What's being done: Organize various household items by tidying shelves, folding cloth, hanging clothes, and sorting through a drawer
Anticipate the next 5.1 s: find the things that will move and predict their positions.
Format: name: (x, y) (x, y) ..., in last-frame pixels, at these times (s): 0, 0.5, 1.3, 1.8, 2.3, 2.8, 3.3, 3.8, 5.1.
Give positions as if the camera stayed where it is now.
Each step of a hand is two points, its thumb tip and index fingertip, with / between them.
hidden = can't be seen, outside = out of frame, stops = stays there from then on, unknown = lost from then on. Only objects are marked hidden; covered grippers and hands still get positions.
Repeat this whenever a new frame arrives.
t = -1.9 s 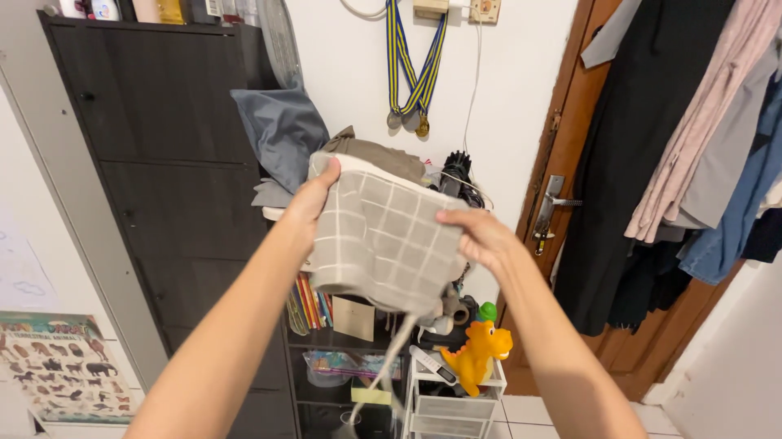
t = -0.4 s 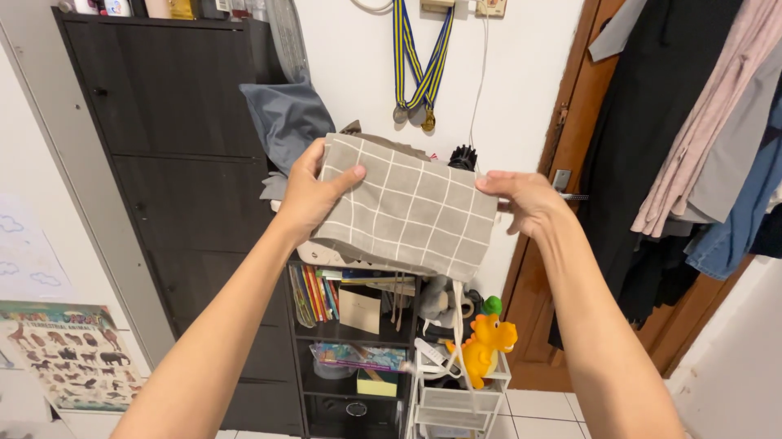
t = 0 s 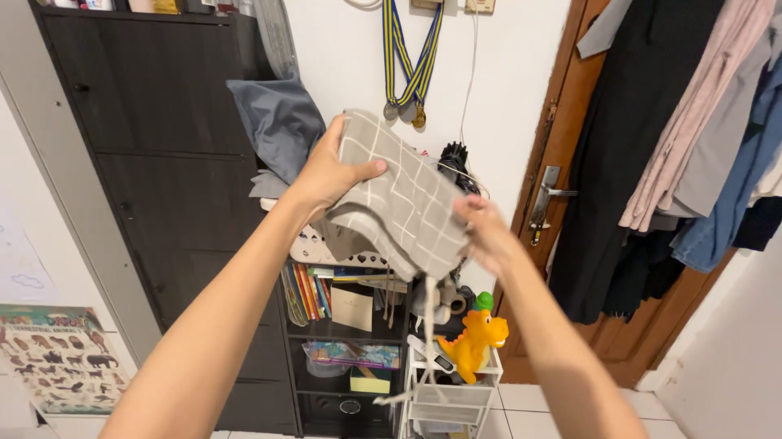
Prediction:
gray checked cloth with white straps: (397, 201) (396, 170) (384, 193) (400, 253) (362, 172) (401, 171) (392, 175) (425, 264) (403, 269)
left hand: (392, 171)/(370, 123) (405, 145)/(360, 110) (388, 165)/(333, 134) (384, 224)/(400, 181) (354, 152)/(324, 112) (370, 151)/(339, 127) (348, 152)/(356, 149) (450, 235)/(445, 206) (412, 200)/(407, 212)
right hand: (447, 199)/(458, 197) (406, 264)/(396, 254) (436, 228)/(439, 222) (479, 236)/(477, 217) (467, 291)/(462, 284) (482, 219)/(483, 199) (443, 221)/(450, 195) (429, 210)/(437, 195) (578, 170)/(571, 186)

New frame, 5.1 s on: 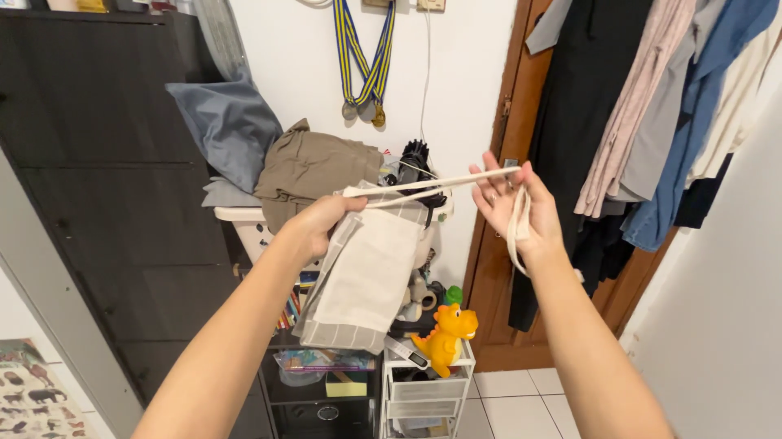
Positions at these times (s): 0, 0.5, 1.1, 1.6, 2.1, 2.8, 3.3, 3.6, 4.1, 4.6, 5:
gray checked cloth with white straps: (364, 271) (378, 280) (358, 285) (341, 268) (342, 275) (345, 267) (343, 260) (336, 257) (341, 256) (341, 261) (344, 264)
left hand: (369, 201)/(366, 213) (386, 208)/(382, 217) (383, 215)/(374, 223) (371, 206)/(359, 211) (364, 201)/(356, 213) (365, 191)/(359, 204) (357, 182)/(350, 196) (350, 178)/(346, 190) (340, 174)/(337, 187) (345, 178)/(343, 192) (341, 182)/(341, 195)
right hand: (525, 164)/(519, 180) (410, 197)/(412, 187) (397, 217)/(393, 218) (377, 230)/(378, 221) (382, 220)/(382, 210) (379, 220)/(370, 210) (386, 199)/(394, 192) (375, 232)/(375, 202) (392, 209)/(395, 189) (371, 200)/(374, 217) (367, 222)/(374, 187)

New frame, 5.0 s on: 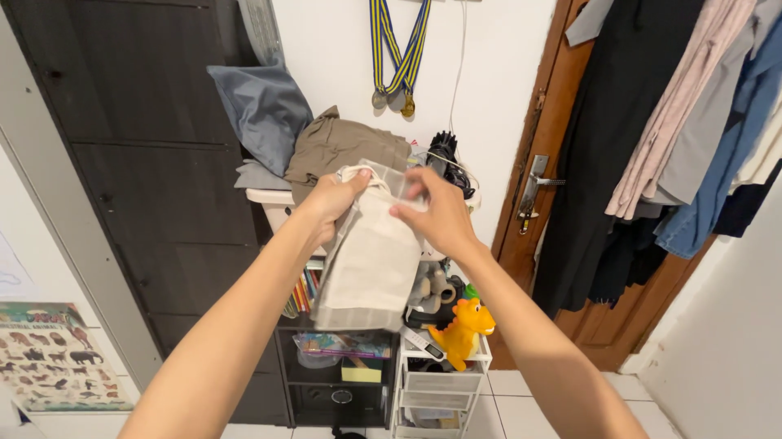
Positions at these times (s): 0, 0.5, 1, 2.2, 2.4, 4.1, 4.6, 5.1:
gray checked cloth with white straps: (369, 252) (378, 281) (397, 279) (453, 182) (437, 179) (374, 139) (359, 137) (364, 136)
brown elastic-waist pants: (342, 146) (342, 146) (342, 146) (354, 141) (354, 142) (289, 86) (252, 75) (295, 116)
left hand: (370, 170)/(369, 184) (403, 158)/(414, 193) (387, 225)/(379, 232) (383, 219)/(389, 194) (374, 180)/(386, 166) (143, 267)/(162, 233) (224, 62)/(226, 66) (252, 68)/(243, 80)
right hand: (395, 212)/(403, 177) (400, 229)/(406, 206) (416, 228)/(420, 228) (458, 153)/(471, 158) (444, 150)/(456, 155) (352, 128)/(384, 126) (358, 155)/(364, 125) (371, 102)/(356, 115)

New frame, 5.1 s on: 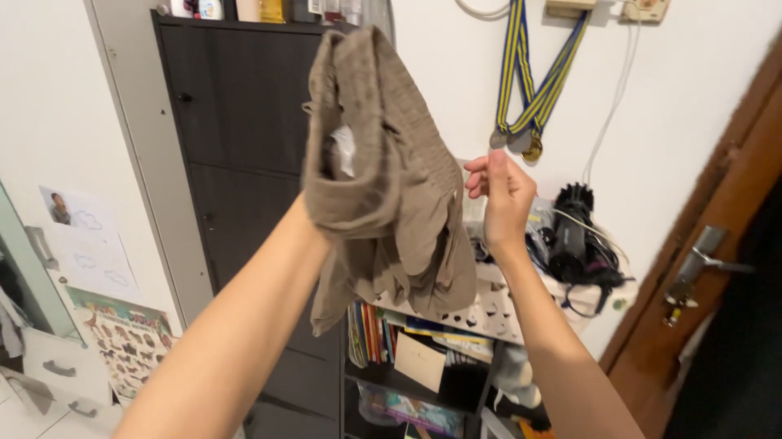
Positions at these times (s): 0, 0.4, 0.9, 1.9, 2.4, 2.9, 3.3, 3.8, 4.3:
brown elastic-waist pants: (385, 183) (435, 295) (621, 428) outside outside outside outside outside outside
left hand: (343, 112)/(334, 121) (396, 172)/(389, 191) (618, 250)/(568, 230) outside outside outside outside outside outside
right hand: (484, 156)/(461, 168) (418, 280)/(457, 182) (689, 258)/(690, 226) outside outside outside outside outside outside

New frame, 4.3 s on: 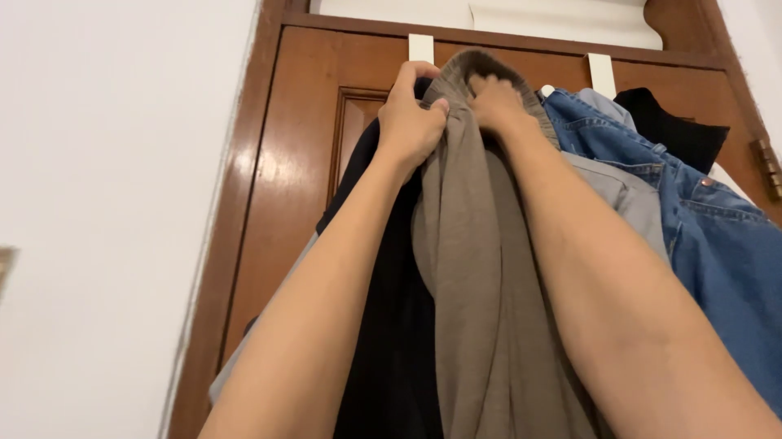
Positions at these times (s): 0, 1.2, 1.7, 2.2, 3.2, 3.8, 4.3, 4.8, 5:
brown elastic-waist pants: (489, 262) (480, 267) (504, 319) outside stops
left hand: (440, 99)/(444, 79) (421, 117)/(431, 106) (446, 149)/(436, 126) (454, 199)/(443, 174) unknown
right hand: (464, 89)/(468, 69) (451, 87)/(449, 77) (448, 124)/(453, 90) (450, 197)/(458, 153) (174, 325)/(316, 135) unknown

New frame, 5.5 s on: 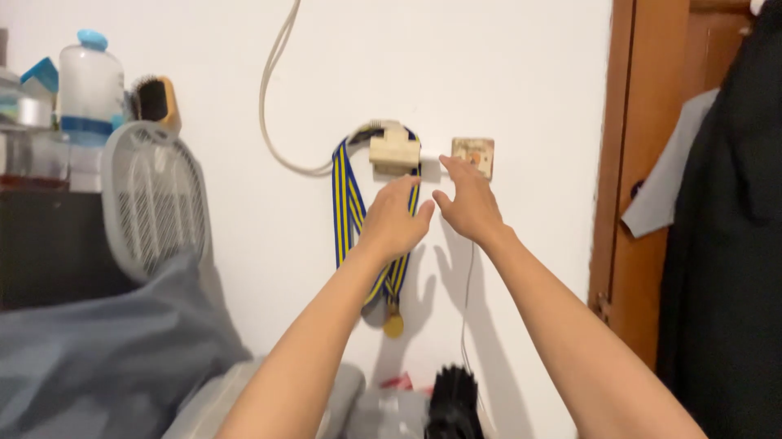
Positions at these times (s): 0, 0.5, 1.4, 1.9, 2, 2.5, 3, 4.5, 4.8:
white charger with cable: (430, 156) (428, 155) (456, 149) (519, 159) (542, 173) (659, 272) (758, 98) outside outside
left hand: (431, 202)/(418, 179) (411, 193)/(402, 154) (434, 203)/(409, 158) (504, 241)/(503, 254) (500, 237)/(497, 246) (559, 154)/(551, 161) (565, 307)/(574, 324) outside outside
right hand: (437, 192)/(443, 158) (430, 167)/(427, 149) (450, 164)/(454, 142) (515, 174)/(503, 153) (554, 185)/(532, 169) (661, 298)/(592, 252) (685, 112)/(648, 54) outside outside

